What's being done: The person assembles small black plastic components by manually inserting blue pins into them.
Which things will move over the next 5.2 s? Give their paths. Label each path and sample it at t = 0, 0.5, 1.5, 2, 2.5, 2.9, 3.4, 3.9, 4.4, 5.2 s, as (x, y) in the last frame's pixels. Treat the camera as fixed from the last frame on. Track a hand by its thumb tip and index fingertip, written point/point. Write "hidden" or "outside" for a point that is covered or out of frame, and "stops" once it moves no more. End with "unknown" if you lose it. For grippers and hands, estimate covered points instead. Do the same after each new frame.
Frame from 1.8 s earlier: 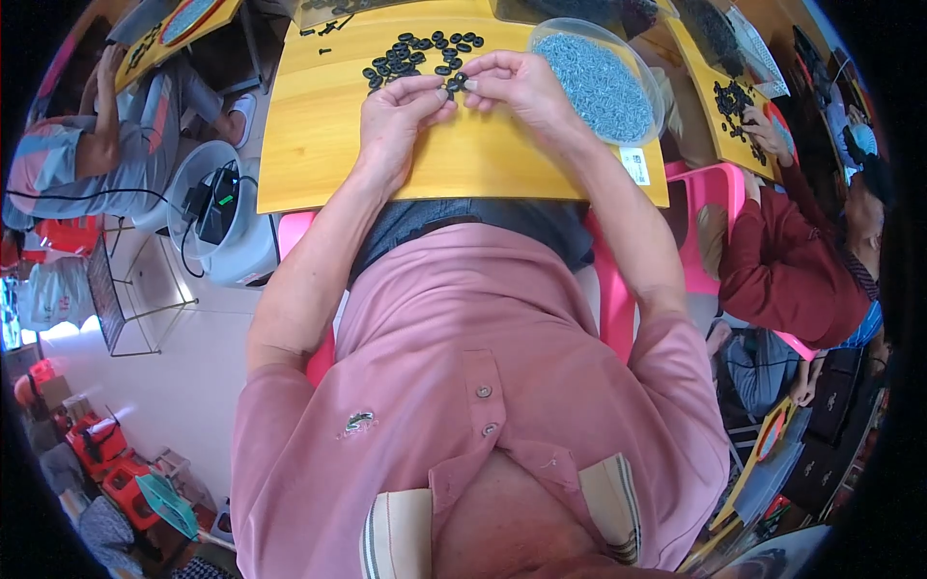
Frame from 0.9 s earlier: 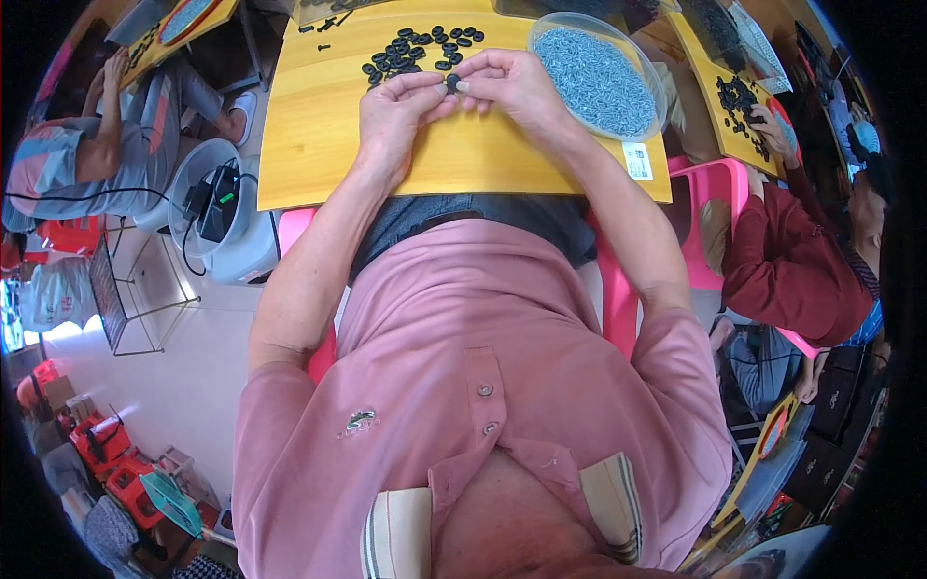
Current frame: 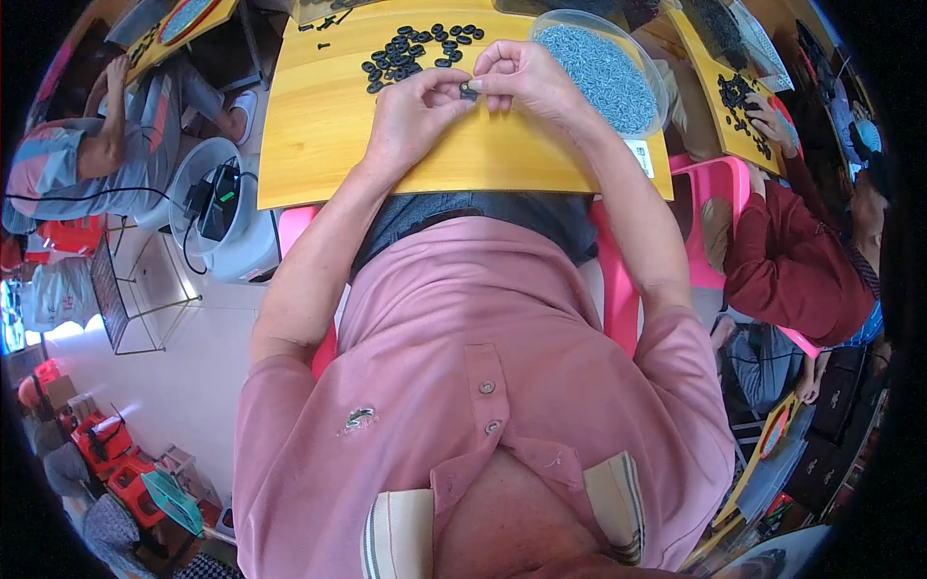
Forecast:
small black plastic insert: hidden hidden hidden hidden hidden hidden hidden (432, 50) (447, 71) (448, 74)
left hand: (468, 104)/(462, 81) (473, 113)/(467, 86) (471, 107)/(461, 89) (474, 115)/(464, 97) (454, 84)/(444, 83) (494, 160)/(463, 159) (495, 159)/(467, 156) (493, 151)/(470, 150) (442, 79)/(441, 71) (441, 76)/(447, 74)
right hand: (474, 81)/(478, 78) (472, 90)/(477, 87) (476, 90)/(474, 89) (472, 102)/(474, 96) outside (457, 43)/(454, 40) (434, 48)/(424, 42) (443, 46)/(440, 38) (459, 76)/(458, 74) (463, 76)/(460, 69)

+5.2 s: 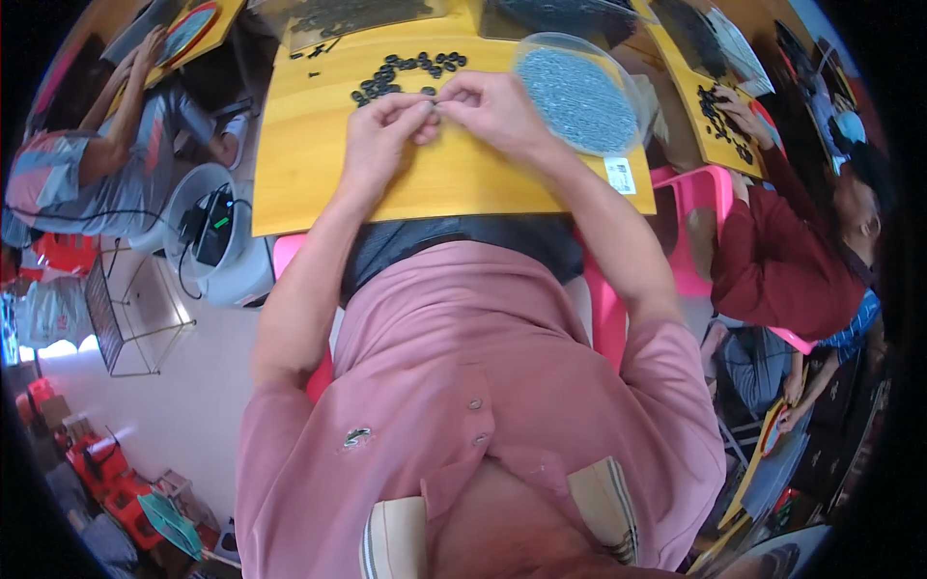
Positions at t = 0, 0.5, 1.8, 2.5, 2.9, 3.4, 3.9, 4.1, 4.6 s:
small black plastic insert: (433, 103) (420, 110) (421, 109) (422, 110) (423, 110) (425, 111) (432, 115) (444, 121) (447, 124)
small blue pin: hidden hidden hidden hidden hidden hidden (537, 74) (472, 102) (454, 121)
left hand: (426, 105)/(431, 103) (416, 110)/(422, 100) (419, 115)/(425, 100) (421, 115)/(426, 101) (422, 114)/(428, 101) (423, 115)/(428, 101) (425, 118)/(430, 103) (438, 122)/(441, 108) (443, 126)/(444, 114)
right hand: (447, 105)/(445, 98) (475, 87)/(469, 80) (565, 93)/(566, 86) (565, 99)/(568, 96) (558, 101)/(558, 94) (561, 97)/(563, 95) (544, 78)/(539, 74) (486, 104)/(480, 99) (469, 118)/(463, 111)

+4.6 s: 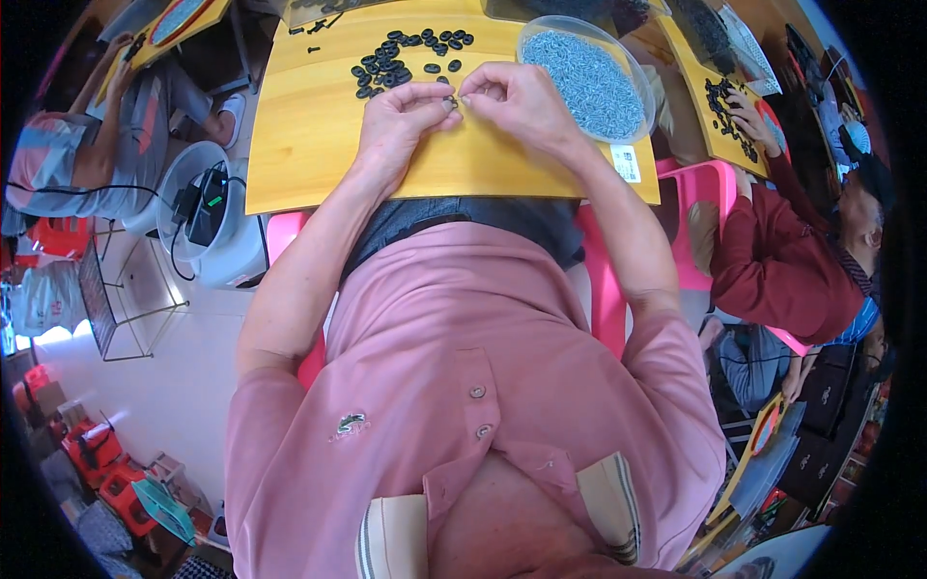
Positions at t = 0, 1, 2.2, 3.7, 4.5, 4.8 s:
small black plastic insert: (452, 101) (407, 71) (420, 76) (432, 84) hidden hidden
left hand: (447, 103)/(449, 92) (406, 74)/(405, 60) (414, 77)/(415, 67) (428, 89)/(426, 79) (448, 100)/(443, 78) (452, 102)/(442, 77)
right hand: (475, 96)/(470, 89) (473, 67)/(468, 63) (453, 90)/(453, 91) (451, 82)/(446, 84) (452, 79)/(455, 91) (450, 83)/(454, 93)

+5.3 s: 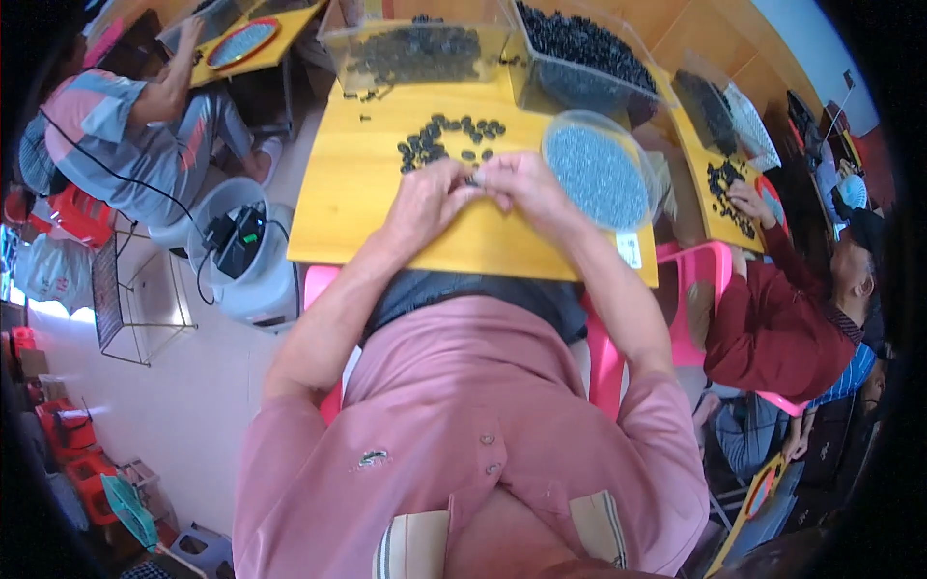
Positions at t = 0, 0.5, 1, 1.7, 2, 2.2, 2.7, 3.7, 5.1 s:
black oval plastic shell: (454, 195) (454, 195) (454, 195) (454, 195) (454, 195) (454, 195) (454, 195) (466, 176) hidden
left hand: (476, 191)/(467, 178) (478, 188)/(471, 167) (482, 190)/(478, 167) (476, 187)/(471, 174) (475, 182)/(469, 149) (423, 131)/(426, 127) (394, 116)/(409, 118) (459, 170)/(462, 161) unknown
right hand: (481, 176)/(484, 187) (485, 173)/(481, 178) (487, 176)/(485, 181) (485, 178)/(483, 184) (491, 174)/(492, 181) (497, 66)/(495, 68) (465, 192)/(461, 185) (518, 166)/(515, 159) (571, 176)/(570, 166)

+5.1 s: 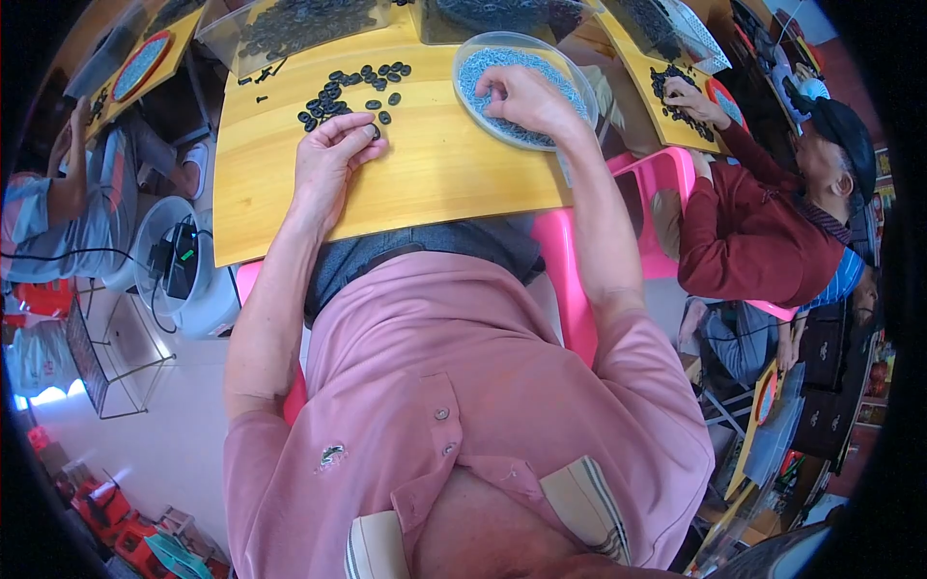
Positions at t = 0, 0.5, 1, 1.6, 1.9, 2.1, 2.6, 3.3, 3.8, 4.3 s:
small blue pin: hidden hidden (490, 86) (396, 114) (390, 117) (389, 117) (389, 120) (408, 106) stops
right hand: (492, 103)/(489, 92) (493, 90)/(499, 93) (495, 86)/(493, 81) (404, 113)/(402, 104) (399, 117)/(395, 108) (399, 116)/(395, 107) (398, 116)/(394, 106) (415, 106)/(412, 96) stops

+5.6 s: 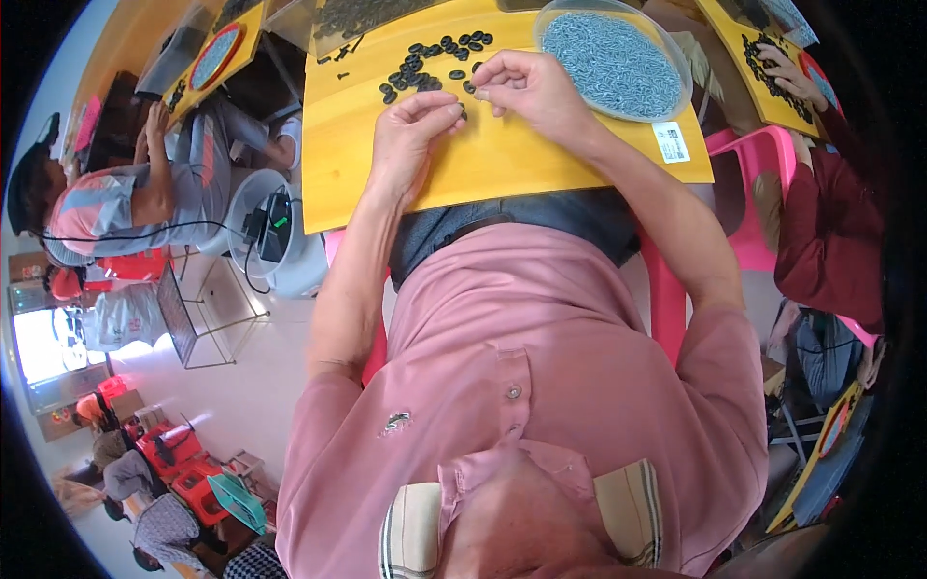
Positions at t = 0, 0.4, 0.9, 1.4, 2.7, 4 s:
small blue pin: (475, 91) (473, 110) (472, 93) (469, 98) (464, 104) hidden
right hand: (482, 92)/(478, 84) (481, 109)/(473, 105) (482, 93)/(473, 84) (479, 97)/(471, 89) (473, 107)/(466, 96) (489, 93)/(484, 96)

